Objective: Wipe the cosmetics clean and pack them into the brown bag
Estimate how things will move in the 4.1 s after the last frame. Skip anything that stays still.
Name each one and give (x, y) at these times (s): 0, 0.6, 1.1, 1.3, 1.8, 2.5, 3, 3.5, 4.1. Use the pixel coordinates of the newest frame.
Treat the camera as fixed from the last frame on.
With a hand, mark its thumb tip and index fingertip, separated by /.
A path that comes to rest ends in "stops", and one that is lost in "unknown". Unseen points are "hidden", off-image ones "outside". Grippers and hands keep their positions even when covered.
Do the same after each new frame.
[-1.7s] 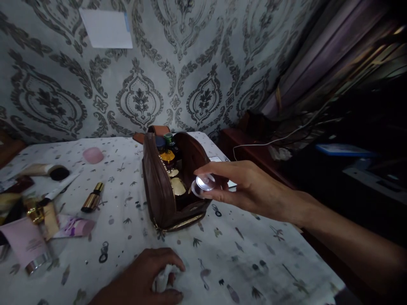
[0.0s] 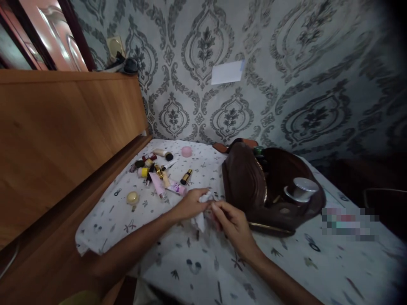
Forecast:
white wipe: (202, 212) (158, 192) (157, 193) (157, 194) (151, 195) (184, 204) (193, 205) (170, 202) (166, 194)
pink tube with silver cap: (158, 184) (158, 184) (158, 184) (158, 184) (158, 182) (194, 196) (194, 193) (182, 210) (182, 209)
left hand: (215, 203)/(211, 204) (167, 184)/(155, 180) unknown
right hand: (212, 205)/(214, 219) (189, 210)/(189, 215) (191, 210)/(190, 215) (189, 208)/(188, 215) (189, 209)/(188, 215) (202, 202)/(190, 196) (195, 206)/(191, 197) (185, 223)/(178, 207) (179, 236)/(183, 205)

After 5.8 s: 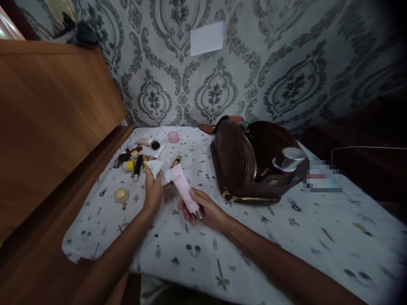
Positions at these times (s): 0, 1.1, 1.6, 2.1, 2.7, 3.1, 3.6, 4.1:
white wipe: (156, 170) (195, 197) (193, 195) (196, 198) (181, 183) (175, 178) (181, 181) (168, 175)
pink tube with silver cap: (185, 191) (202, 174) (206, 175) (201, 179) (194, 197) (194, 203) (199, 205) (187, 198)
left hand: (164, 171)/(157, 157) (198, 209)/(200, 201) (193, 205)/(192, 199) (200, 199)/(196, 199) (185, 183)/(181, 186) (179, 177)/(177, 178) (185, 183)/(182, 182) (173, 175)/(171, 176)
right hand: (189, 191)/(181, 195) (201, 175)/(194, 175) (205, 170)/(198, 172) (204, 173)/(191, 178) (193, 183)/(185, 188) (191, 183)/(183, 189) (197, 177)/(184, 196) (195, 194)/(186, 201)

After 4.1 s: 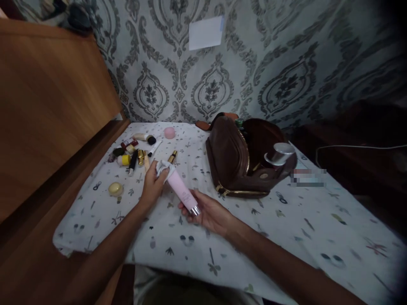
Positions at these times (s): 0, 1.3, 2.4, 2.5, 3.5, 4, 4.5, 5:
white wipe: (163, 169) (163, 170) (177, 181) (189, 192) (181, 182) (189, 194) (203, 210) (178, 189)
pink tube with silver cap: (182, 191) (185, 189) (193, 197) (194, 191) (198, 194) (201, 196) (200, 193) (203, 205)
left hand: (168, 168)/(167, 169) (167, 171)/(168, 163) (181, 180)/(182, 177) (192, 194)/(195, 189) (182, 183)/(184, 178) (190, 194)/(195, 186) (203, 211)/(206, 203) (181, 183)/(181, 178)
right hand: (190, 187)/(181, 194) (193, 198)/(185, 190) (197, 192)/(188, 185) (200, 188)/(194, 183) (199, 189)/(193, 188) (201, 188)/(197, 186) (202, 184)/(197, 190) (201, 194)/(188, 192)

